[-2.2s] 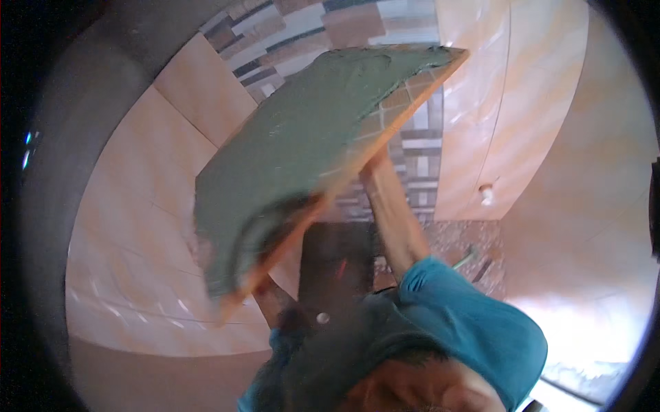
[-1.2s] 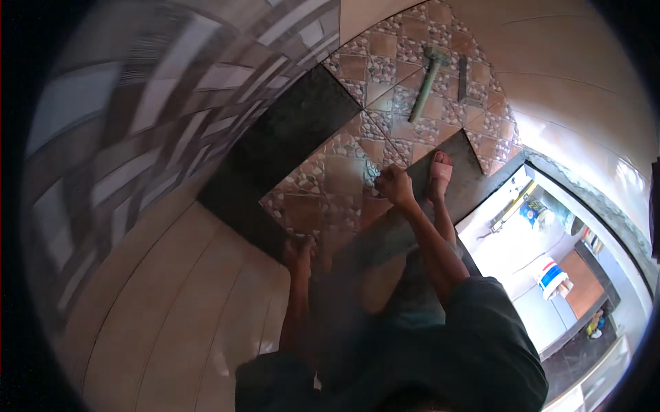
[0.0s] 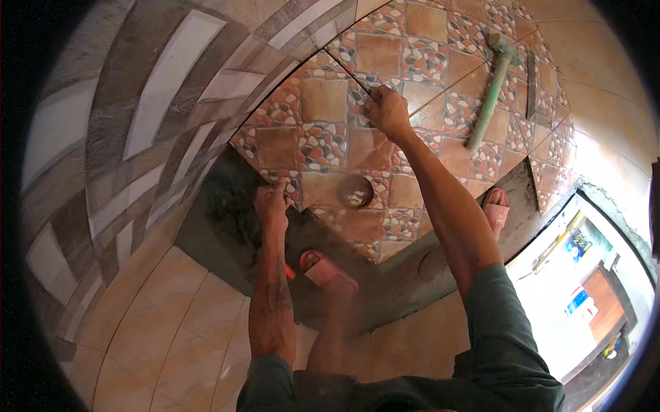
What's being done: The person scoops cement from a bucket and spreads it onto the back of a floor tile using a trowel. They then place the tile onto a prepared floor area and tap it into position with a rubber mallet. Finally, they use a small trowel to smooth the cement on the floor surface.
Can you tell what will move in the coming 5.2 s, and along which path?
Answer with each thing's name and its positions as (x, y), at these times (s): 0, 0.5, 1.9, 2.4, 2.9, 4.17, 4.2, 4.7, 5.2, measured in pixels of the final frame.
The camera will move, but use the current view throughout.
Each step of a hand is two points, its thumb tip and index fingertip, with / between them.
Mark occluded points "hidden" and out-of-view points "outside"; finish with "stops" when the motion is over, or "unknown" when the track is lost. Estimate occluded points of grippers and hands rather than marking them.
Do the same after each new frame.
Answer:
green-handled rubber mallet: (493, 89) (493, 89) (493, 89) (493, 89) (493, 89) (493, 89) (493, 89) (480, 122) (459, 124)
left hand: (281, 177)/(281, 187) (278, 172)/(279, 181) (297, 195)/(288, 151) (301, 191)/(290, 147) (310, 138)/(306, 107) (320, 146)/(319, 113) (321, 151)/(321, 118) (350, 171)/(361, 149) (369, 162)/(365, 134)
right hand: (366, 100)/(374, 100) (364, 100)/(372, 97) (349, 151)/(380, 116) (352, 151)/(382, 120) (318, 129)/(351, 93) (446, 121)/(469, 117) (466, 123)/(492, 123) (470, 127)/(479, 125) (433, 148)/(441, 139)

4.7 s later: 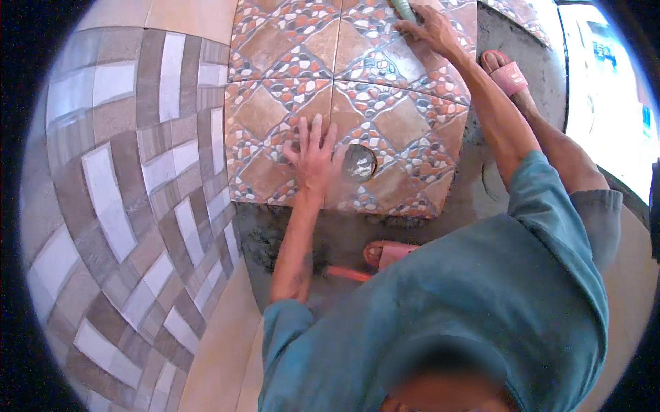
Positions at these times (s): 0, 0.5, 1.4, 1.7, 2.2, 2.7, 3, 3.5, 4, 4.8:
green-handled rubber mallet: (404, 10) (374, 24) (281, 226) (285, 209) (287, 201) (287, 204) (265, 203) (273, 184) (268, 202) (274, 184)
left hand: (344, 149)/(333, 124) (338, 127)/(317, 107) (302, 238)/(296, 241) (307, 223)/(300, 227) (308, 215)/(304, 220) (304, 217)/(298, 222) (290, 215)/(288, 217) (296, 201)/(293, 207) (299, 224)/(291, 224) (297, 207)/(296, 214)
right hand: (402, 23)/(411, 15) (374, 65)/(380, 52) (326, 136)/(310, 80) unknown

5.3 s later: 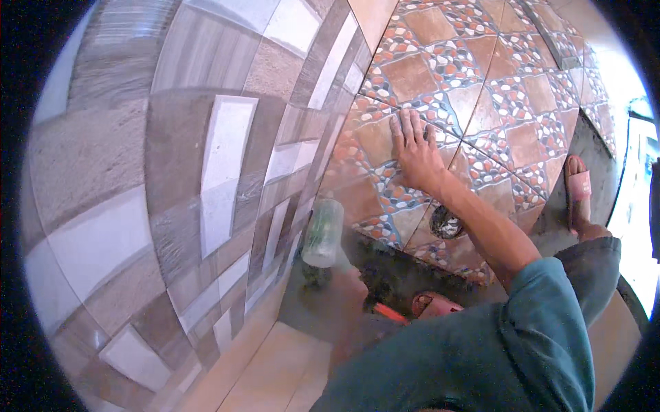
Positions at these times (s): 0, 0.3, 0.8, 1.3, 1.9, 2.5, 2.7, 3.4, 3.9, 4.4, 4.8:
green-handled rubber mallet: (332, 247) (336, 238) (345, 215) (344, 204) (335, 213) (361, 180) (362, 182) (367, 224) (369, 223) (354, 254) (361, 231)
left hand: (354, 267)/(353, 266) (352, 258)/(353, 260) (357, 243)/(352, 247) (354, 232)/(347, 234) (356, 246)/(348, 243) (368, 216)/(368, 215) (369, 218)/(363, 217) (375, 253)/(368, 255) (382, 252)/(370, 253) (379, 276)/(369, 274) (376, 260)/(364, 262)
right hand: (404, 160)/(399, 121) (399, 160)/(397, 118) (390, 168)/(395, 120) (422, 168)/(431, 123) (412, 204)/(424, 162) (413, 197)/(424, 157) (412, 200)/(424, 159) (407, 200)/(421, 155) (418, 238)/(404, 212) (425, 234)/(414, 212) (425, 234)/(412, 214)

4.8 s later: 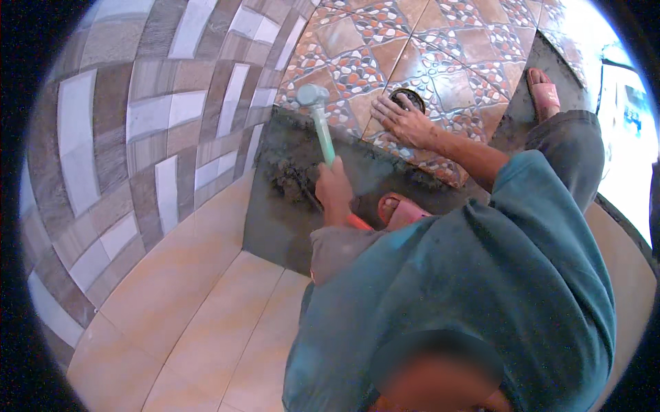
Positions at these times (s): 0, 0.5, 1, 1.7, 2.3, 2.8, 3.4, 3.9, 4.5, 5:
green-handled rubber mallet: (322, 131) (327, 113) (309, 118) (333, 99) (343, 104) (342, 115) (344, 111) (303, 95) (319, 70) (321, 64)
left hand: (337, 158)/(326, 167) (340, 142)/(328, 151) (328, 144)/(318, 149) (339, 129)/(327, 137) (347, 136)/(332, 143) (347, 145)/(335, 154) (348, 146)/(337, 156) (317, 128)/(306, 136) (329, 102)/(320, 111) (332, 95)/(319, 105)
right hand: (387, 134)/(371, 110) (366, 90)/(370, 52) (375, 85)/(393, 40) (385, 78)/(390, 34) (383, 85)/(392, 34) (385, 81)/(396, 35) (318, 32)/(331, 3) (348, 49)/(347, 16) stops

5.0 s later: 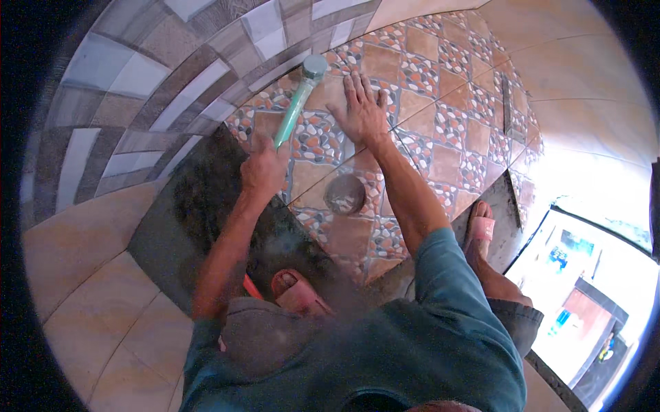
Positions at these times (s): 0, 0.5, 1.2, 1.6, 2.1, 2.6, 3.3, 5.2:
green-handled rubber mallet: (296, 105) (292, 101) (329, 131) (238, 168) (274, 181) (315, 161) (236, 200) (275, 187)
left hand: (286, 143)/(267, 144) (284, 136)/(268, 142) (309, 172)/(291, 164) (246, 215)/(241, 216) (274, 223)/(260, 225) (302, 199)/(285, 195) (255, 246)/(251, 248) (273, 225)/(262, 227)
right hand: (331, 106)/(350, 77) (350, 142)/(372, 109) (361, 167)/(377, 135) (325, 185)/(329, 152) (337, 180)/(340, 154) (347, 177)/(348, 151) (320, 208)/(319, 176) (372, 149)/(385, 126)

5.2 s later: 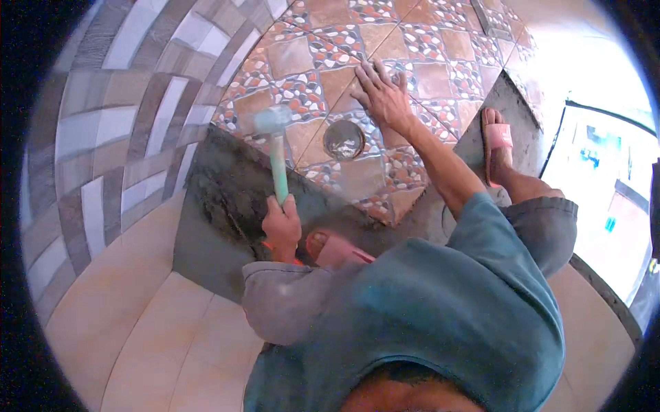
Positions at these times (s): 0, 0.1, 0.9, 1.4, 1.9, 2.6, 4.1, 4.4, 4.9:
green-handled rubber mallet: (277, 160) (287, 143) (274, 132) (265, 136) (260, 99) (258, 97) (431, 45) (419, 44) (411, 49)
orange-handled trowel: (253, 239) (253, 239) (253, 239) (253, 239) (253, 239) (253, 239) (270, 226) (272, 227) (200, 314)
left hand: (288, 195)/(280, 200) (291, 183)/(279, 188) (286, 172)/(274, 176) (277, 172)/(265, 179) (273, 132)/(260, 138) (274, 137)/(261, 142) (301, 241)/(289, 248) (305, 239)/(292, 244) (244, 305)/(233, 308)
right hand: (354, 91)/(358, 65) (356, 95)/(360, 69) (295, 64)/(308, 34) (295, 47)/(287, 24) (329, 40)/(303, 35) (343, 52)/(314, 41) (419, 40)/(436, 29) (410, 42)/(427, 27) (460, 44)/(451, 23)

